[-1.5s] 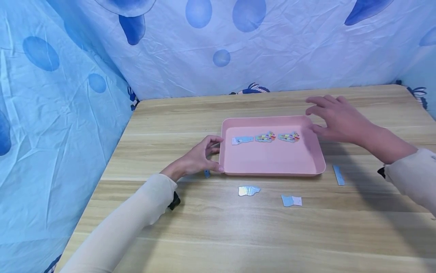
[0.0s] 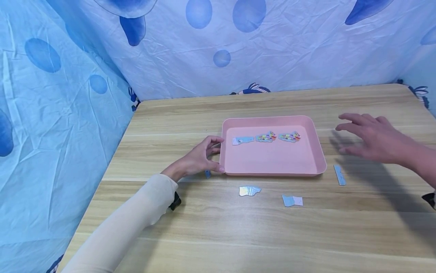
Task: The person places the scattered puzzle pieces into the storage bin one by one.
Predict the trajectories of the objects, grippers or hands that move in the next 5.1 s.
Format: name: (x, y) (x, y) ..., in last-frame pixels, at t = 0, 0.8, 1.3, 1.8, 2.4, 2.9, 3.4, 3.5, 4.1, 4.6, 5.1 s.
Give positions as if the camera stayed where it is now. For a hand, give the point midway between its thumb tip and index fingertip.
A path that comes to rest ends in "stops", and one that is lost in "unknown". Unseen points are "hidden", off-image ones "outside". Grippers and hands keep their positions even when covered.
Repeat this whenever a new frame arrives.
narrow blue strip puzzle piece: (340, 175) (340, 175) (340, 175) (340, 174) (340, 173) (341, 170) (342, 169) (341, 169) (347, 167) (351, 159) (351, 151)
right hand: (338, 142) (336, 166) (337, 172) (336, 175) (336, 175) (337, 173) (339, 173) (339, 174) (345, 172) (350, 164) (352, 156)

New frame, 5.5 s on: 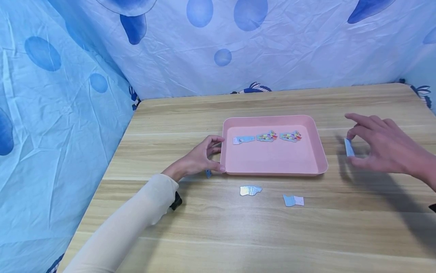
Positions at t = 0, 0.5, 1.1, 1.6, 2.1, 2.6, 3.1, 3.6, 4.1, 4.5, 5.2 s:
narrow blue strip puzzle piece: (349, 148) (344, 145) (333, 142) (317, 144) (302, 143) (280, 143) (262, 143) (254, 149) (248, 153) (246, 156) (244, 157)
right hand: (350, 152) (344, 149) (333, 147) (317, 147) (301, 146) (280, 146) (262, 145) (252, 151) (245, 156) (243, 159) (239, 162)

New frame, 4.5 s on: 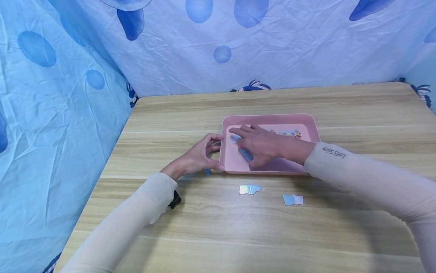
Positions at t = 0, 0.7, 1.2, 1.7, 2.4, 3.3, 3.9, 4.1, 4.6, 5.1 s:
right hand: (242, 158) (238, 161) (244, 151) (253, 151) (265, 151) (276, 175) (283, 190) (285, 197) (286, 203) (286, 201)

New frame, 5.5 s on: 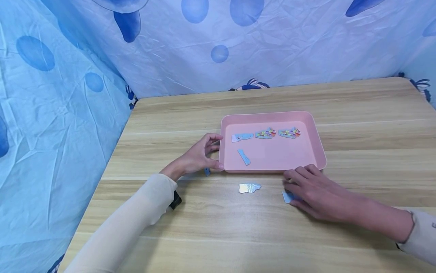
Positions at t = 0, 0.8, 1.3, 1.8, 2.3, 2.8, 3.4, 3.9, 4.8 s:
blue and pink puzzle piece: (291, 196) (291, 196) (292, 196) (294, 197) (293, 198) (289, 195) (288, 176) (287, 159) (273, 141)
right hand: (285, 197) (286, 199) (292, 201) (295, 202) (295, 202) (291, 199) (292, 182) (290, 165) (274, 143)

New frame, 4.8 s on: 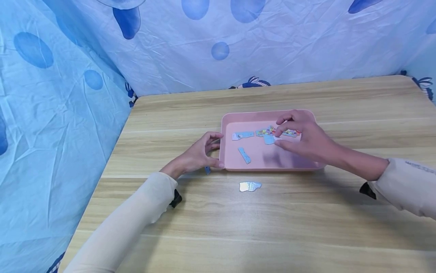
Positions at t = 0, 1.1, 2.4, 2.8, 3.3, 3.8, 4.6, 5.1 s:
blue and pink puzzle piece: (274, 140) (262, 149) (263, 155) stops
right hand: (275, 141) (263, 150) (263, 152) (263, 152) (264, 159) (264, 170) (256, 191) (253, 195)

